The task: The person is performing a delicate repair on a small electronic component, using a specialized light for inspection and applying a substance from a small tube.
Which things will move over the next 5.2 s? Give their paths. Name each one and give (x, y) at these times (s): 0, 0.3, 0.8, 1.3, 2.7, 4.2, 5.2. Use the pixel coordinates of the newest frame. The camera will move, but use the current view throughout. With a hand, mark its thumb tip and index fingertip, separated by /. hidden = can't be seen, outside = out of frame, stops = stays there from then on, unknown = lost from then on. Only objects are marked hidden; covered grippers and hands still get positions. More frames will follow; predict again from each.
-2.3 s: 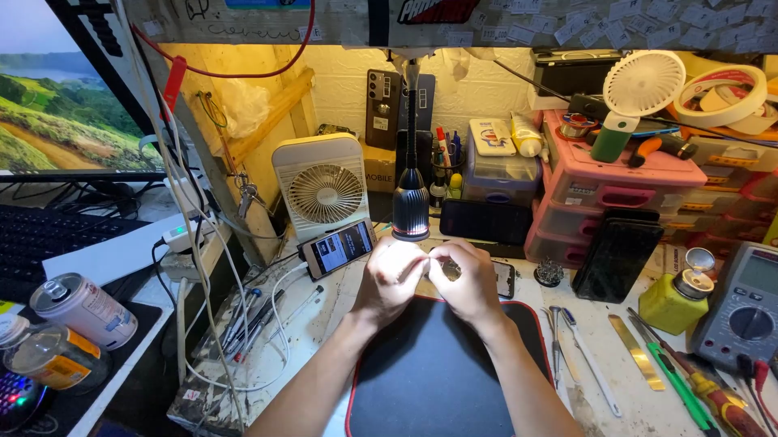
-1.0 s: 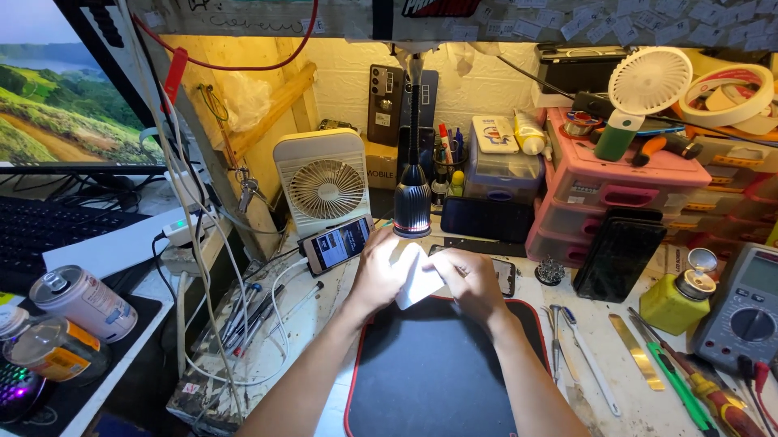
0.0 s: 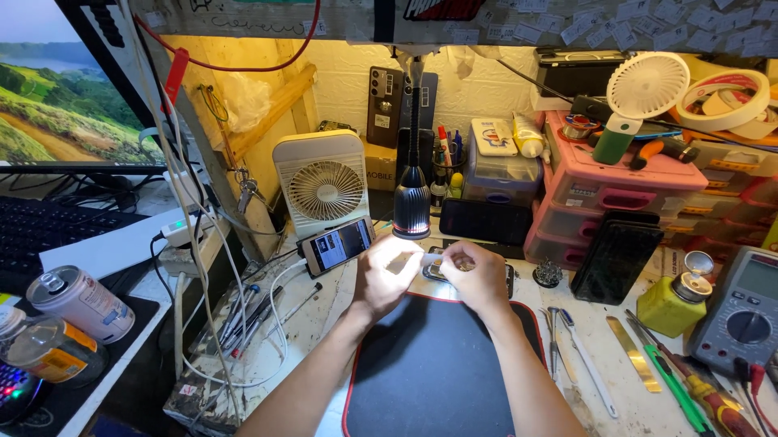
thin white phone-sized film sheet: (419, 273) (419, 268) (424, 271) (429, 273) (416, 276) (425, 267) (433, 262)
left hand: (417, 254)/(422, 252) (408, 251)/(410, 247) (426, 260)/(426, 259) (430, 261)/(432, 258) (428, 258)/(424, 236) (419, 252)/(419, 240) (425, 261)/(410, 228)
right hand: (443, 260)/(443, 257) (452, 256)/(447, 249) (431, 263)/(430, 260) (436, 264)/(437, 259) (422, 274)/(422, 284) (447, 259)/(447, 253) (442, 258)/(437, 261)

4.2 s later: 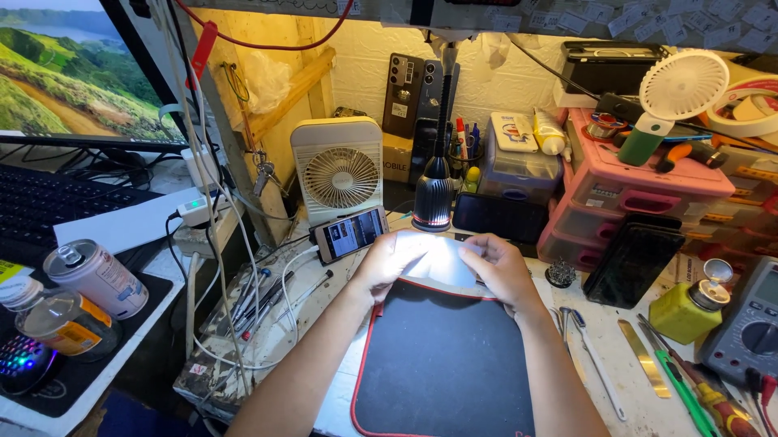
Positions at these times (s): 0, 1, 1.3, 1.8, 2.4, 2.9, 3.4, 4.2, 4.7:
thin white phone-sized film sheet: (438, 261) (446, 256) (445, 265) (440, 251) (434, 266) (454, 262) (446, 265) (463, 276) (454, 301)
left hand: (432, 246)/(432, 234) (438, 255)/(424, 221) (437, 254)/(426, 222) (425, 244)/(416, 220) (443, 261)/(444, 248) (435, 252)/(438, 252) (448, 256)/(449, 245) (457, 269)/(449, 244) (445, 272)/(449, 264)
right hand: (460, 254)/(461, 249) (456, 253)/(451, 256) (455, 253)/(446, 256) (478, 239)/(465, 243) (446, 252)/(445, 258) (463, 246)/(460, 255) (462, 254)/(459, 264) (476, 269)/(467, 265) (461, 283)/(454, 287)

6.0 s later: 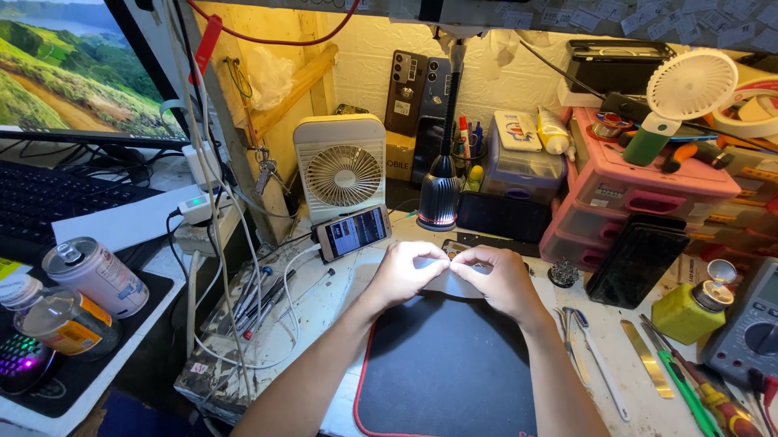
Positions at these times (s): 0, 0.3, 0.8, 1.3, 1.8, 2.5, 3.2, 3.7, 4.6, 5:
thin white phone-sized film sheet: (451, 282) (450, 281) (453, 297) (458, 290) (441, 277) (450, 294) (454, 287) (497, 281) (425, 252) (457, 275)
green utility knife: (687, 391) (687, 391) (687, 391) (687, 391) (687, 391) (687, 391) (675, 345) (527, 326) (500, 273) (508, 285)
left hand: (444, 262)/(451, 260) (443, 261)/(450, 257) (444, 269)/(445, 270) (435, 260)/(436, 257) (417, 253)/(421, 244) (427, 270)/(440, 257) (435, 269)/(450, 280) (454, 274)/(460, 276) (432, 255)/(427, 242) (455, 278)/(462, 263)
right hand: (455, 265)/(449, 263) (454, 264)/(448, 260) (455, 273)/(449, 272) (469, 268)/(467, 277) (478, 234)/(467, 255) (597, 296)/(591, 298) (681, 373)/(682, 346) (523, 282)/(513, 282) (503, 277)/(491, 280) (478, 296)/(487, 256)

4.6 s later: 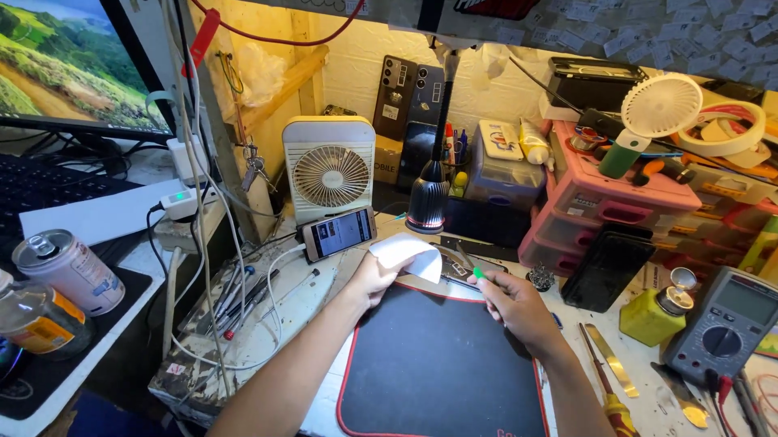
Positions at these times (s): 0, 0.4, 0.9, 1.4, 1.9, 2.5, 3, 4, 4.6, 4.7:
thin white phone-sized film sheet: (407, 255) (437, 278) (448, 288) (443, 299) (445, 299) (450, 310) (443, 317) (456, 299) stops
green utility knife: (479, 277) (486, 289) (489, 285) (492, 285) (494, 286) (490, 288) (483, 291) (487, 289) stops
left hand: (413, 258)/(409, 245) (435, 281)/(443, 267) (453, 276)/(455, 282) (452, 285)/(454, 285) (450, 280)/(450, 284) (457, 291)/(457, 289) (457, 284)/(458, 285) (462, 280)/(469, 280) stops
right hand: (482, 281)/(471, 284) (458, 299)/(467, 260) (479, 293)/(472, 277) (466, 286)/(467, 304) (473, 283)/(464, 295) (465, 286)/(459, 295) (461, 292)/(455, 295) (469, 287)/(466, 283) (468, 289)/(460, 275) (467, 286)/(458, 278)

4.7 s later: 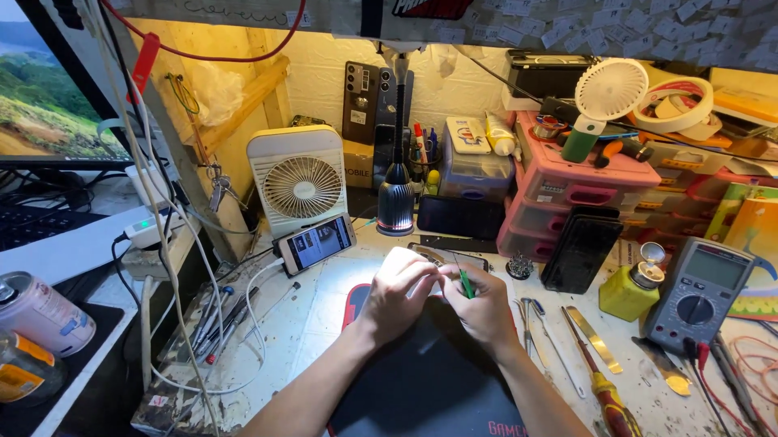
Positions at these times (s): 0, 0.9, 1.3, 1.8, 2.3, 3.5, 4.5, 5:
thin white phone-sized film sheet: (435, 291) (426, 262) (423, 279) (430, 284) (422, 271) (415, 274) (403, 259) (415, 261)
green utility knife: (466, 283) (474, 275) (459, 286) (460, 282) (478, 273) (451, 272) (465, 275) (462, 275)
left hand: (438, 275)/(440, 276) (449, 295)/(443, 274) (421, 262)/(423, 264) (436, 273)/(436, 275) (424, 261)/(427, 262) (399, 247)/(402, 244) (398, 245)/(379, 226) (407, 259)/(393, 230)
right hand: (443, 282)/(433, 275) (443, 269)/(436, 271) (437, 281)/(435, 268) (439, 277)/(440, 274) (451, 269)/(448, 263) (433, 283)/(436, 254) (450, 270)/(448, 272) (455, 278)/(449, 269)

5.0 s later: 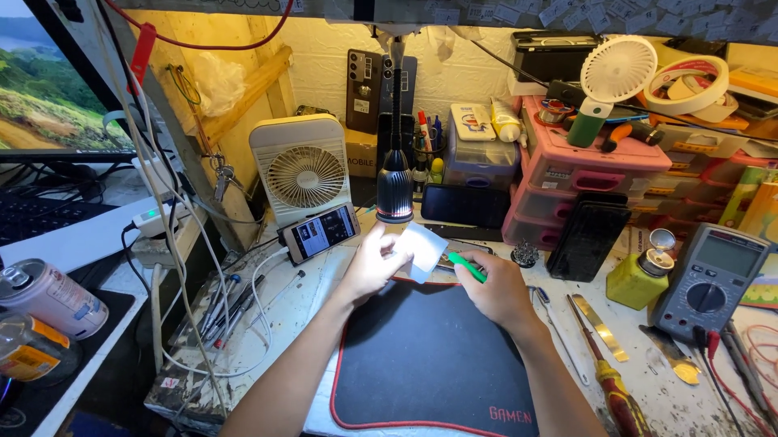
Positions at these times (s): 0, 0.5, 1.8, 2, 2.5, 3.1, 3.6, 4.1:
thin white phone-sized film sheet: (419, 251) (414, 262) (417, 229) stops
green utility knife: (466, 266) (458, 270) (454, 254) (449, 255) (455, 253) (456, 252) stops
left hand: (411, 250)/(397, 220) (420, 265)/(421, 249) (415, 249)/(414, 243) (417, 249)/(414, 244) (417, 249)/(413, 246) (418, 249)/(419, 247) stops
right hand: (458, 268)/(453, 260) (449, 274)/(447, 261) (451, 260)/(450, 272) (443, 264)/(451, 278) (450, 258)/(452, 272) (451, 256)/(453, 270) (455, 255)/(456, 271) (459, 253)/(457, 268)

